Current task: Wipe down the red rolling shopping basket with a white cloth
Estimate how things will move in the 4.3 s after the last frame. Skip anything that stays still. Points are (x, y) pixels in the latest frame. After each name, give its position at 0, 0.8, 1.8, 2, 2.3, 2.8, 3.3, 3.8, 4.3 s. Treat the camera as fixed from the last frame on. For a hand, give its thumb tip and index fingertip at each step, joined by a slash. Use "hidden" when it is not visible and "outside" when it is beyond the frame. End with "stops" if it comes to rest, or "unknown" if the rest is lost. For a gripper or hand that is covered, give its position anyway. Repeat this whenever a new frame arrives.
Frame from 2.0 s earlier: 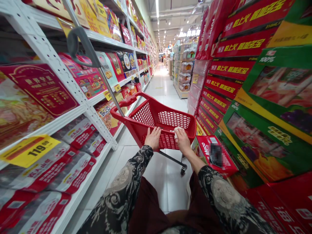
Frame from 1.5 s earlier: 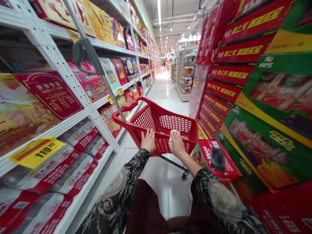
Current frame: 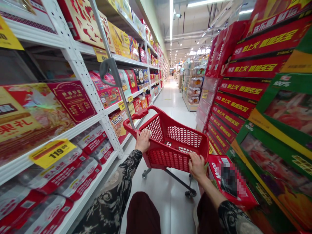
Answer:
red rolling shopping basket: (168, 138) (166, 138) (160, 138) (161, 137) (164, 137) (168, 136) stops
white cloth: (149, 133) (150, 134) (189, 151) (185, 149) (180, 147) (184, 150) (195, 153) (192, 152) (183, 147)
left hand: (148, 139)/(150, 131) (148, 139)/(153, 133) (184, 157)/(189, 150) (177, 154)/(185, 148) (176, 153)/(180, 146) (180, 156)/(185, 149) (190, 159)/(197, 153) (186, 158)/(194, 152) (180, 153)/(186, 148)
right hand: (191, 159)/(187, 153) (194, 162)/(190, 153) (194, 164)/(193, 152) (196, 166)/(194, 152) (214, 173)/(212, 162) (235, 184)/(231, 177) (217, 171)/(212, 161) (204, 164)/(201, 154) (203, 160)/(200, 153)

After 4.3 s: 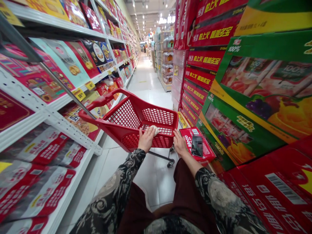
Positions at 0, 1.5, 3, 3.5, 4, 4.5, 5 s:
red rolling shopping basket: (138, 122) (137, 124) (138, 126) (141, 127) (140, 131) stops
white cloth: (155, 130) (136, 128) (120, 124) (128, 128) (140, 134) (134, 143) (112, 145)
left hand: (152, 136)/(158, 130) (133, 135)/(139, 128) (118, 131)/(124, 124) (123, 136)/(129, 127) (143, 140)/(141, 129) (139, 155)/(131, 139) (112, 151)/(116, 145)
right hand: (175, 137)/(172, 131) (170, 134)/(170, 134) (173, 132)/(174, 135) (176, 132)/(176, 132) (143, 138)/(147, 128) (130, 149)/(131, 140) (118, 151)/(111, 142)

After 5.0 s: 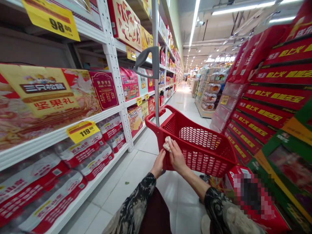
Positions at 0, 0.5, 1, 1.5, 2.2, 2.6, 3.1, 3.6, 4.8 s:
white cloth: (167, 144) (156, 145) (159, 138) (172, 136) (187, 148) (198, 151) (208, 163) (218, 170) (210, 177)
left hand: (164, 149)/(165, 146) (150, 153)/(147, 148) (158, 151)/(154, 144) (165, 152)/(162, 143) (184, 163)/(184, 150) (193, 166)/(194, 153) (202, 175)/(205, 161) (209, 178)/(213, 165) (214, 171)/(210, 168)
right hand: (170, 151)/(167, 140) (160, 151)/(155, 147) (163, 145)/(158, 140) (177, 144)/(171, 137) (192, 157)/(187, 150) (204, 162)/(198, 154) (215, 174)/(207, 165) (224, 182)/(216, 171) (214, 172)/(213, 170)

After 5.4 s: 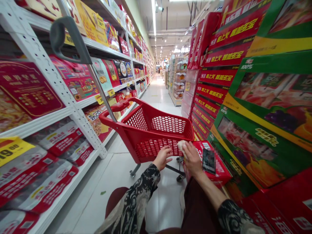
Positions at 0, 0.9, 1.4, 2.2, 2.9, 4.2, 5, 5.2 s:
white cloth: (181, 145) (168, 144) (162, 138) (154, 149) (145, 145) (113, 125) (138, 136) (142, 143)
left hand: (171, 149)/(171, 146) (163, 160)/(163, 143) (157, 157)/(158, 142) (146, 158)/(147, 143) (137, 157)/(137, 142) unknown
right hand: (187, 154)/(181, 145) (171, 152)/(165, 146) (167, 145)/(161, 138) (159, 154)/(152, 150) (150, 149)/(143, 145) (120, 132)/(112, 127) (142, 143)/(136, 139) (147, 148)/(141, 145)

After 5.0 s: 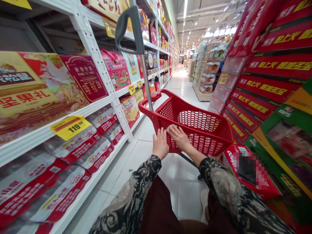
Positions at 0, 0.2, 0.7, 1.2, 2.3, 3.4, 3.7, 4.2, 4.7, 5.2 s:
red rolling shopping basket: (185, 125) (185, 125) (185, 125) (185, 125) (185, 125) (184, 120) (182, 119) (179, 119) (179, 124) (183, 125)
white cloth: (170, 129) (174, 135) (184, 138) (192, 138) (216, 142) (233, 144) (226, 138) (210, 132) (218, 132) (217, 133)
left hand: (165, 144)/(165, 130) (168, 148)/(169, 134) (179, 147)/(180, 133) (188, 148)/(189, 134) (207, 155)/(210, 140) (198, 140)/(200, 127) (188, 136)/(189, 125) (187, 137)/(188, 126) (194, 143)/(195, 131) (196, 143)/(197, 131)
right hand: (174, 136)/(168, 131) (179, 142)/(173, 137) (189, 145)/(183, 140) (197, 145)/(191, 139) (222, 150)/(217, 142) (238, 156)/(239, 142) (225, 146)/(228, 135) (210, 142)/(205, 132) (216, 142)/(214, 131) (213, 144)/(216, 132)

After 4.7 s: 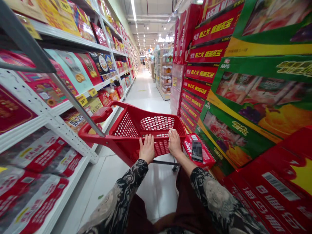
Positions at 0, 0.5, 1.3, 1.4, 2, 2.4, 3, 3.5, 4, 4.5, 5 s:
red rolling shopping basket: (138, 133) (141, 134) stops
white cloth: (171, 131) (170, 134) (168, 137) (161, 138) (145, 136) (144, 135) (134, 135) (135, 135) (132, 134) (144, 135) (136, 137)
left hand: (153, 148)/(153, 136) (155, 148)/(154, 136) (166, 139)/(166, 137) (161, 139)/(161, 137) (144, 139)/(147, 134) (143, 140)/(146, 134) (130, 140)/(136, 133) (132, 140)/(137, 133) (131, 141)/(136, 133) (140, 142)/(142, 132) (128, 146)/(134, 134)
right hand: (171, 141)/(168, 132) (169, 143)/(169, 132) (171, 143)/(169, 134) (172, 143)/(169, 135) (170, 143)/(168, 135) (159, 146)/(156, 138) (163, 146)/(160, 137) (166, 146)/(164, 137) (165, 147)/(162, 137) (146, 148)/(143, 137) (139, 140)/(137, 136)

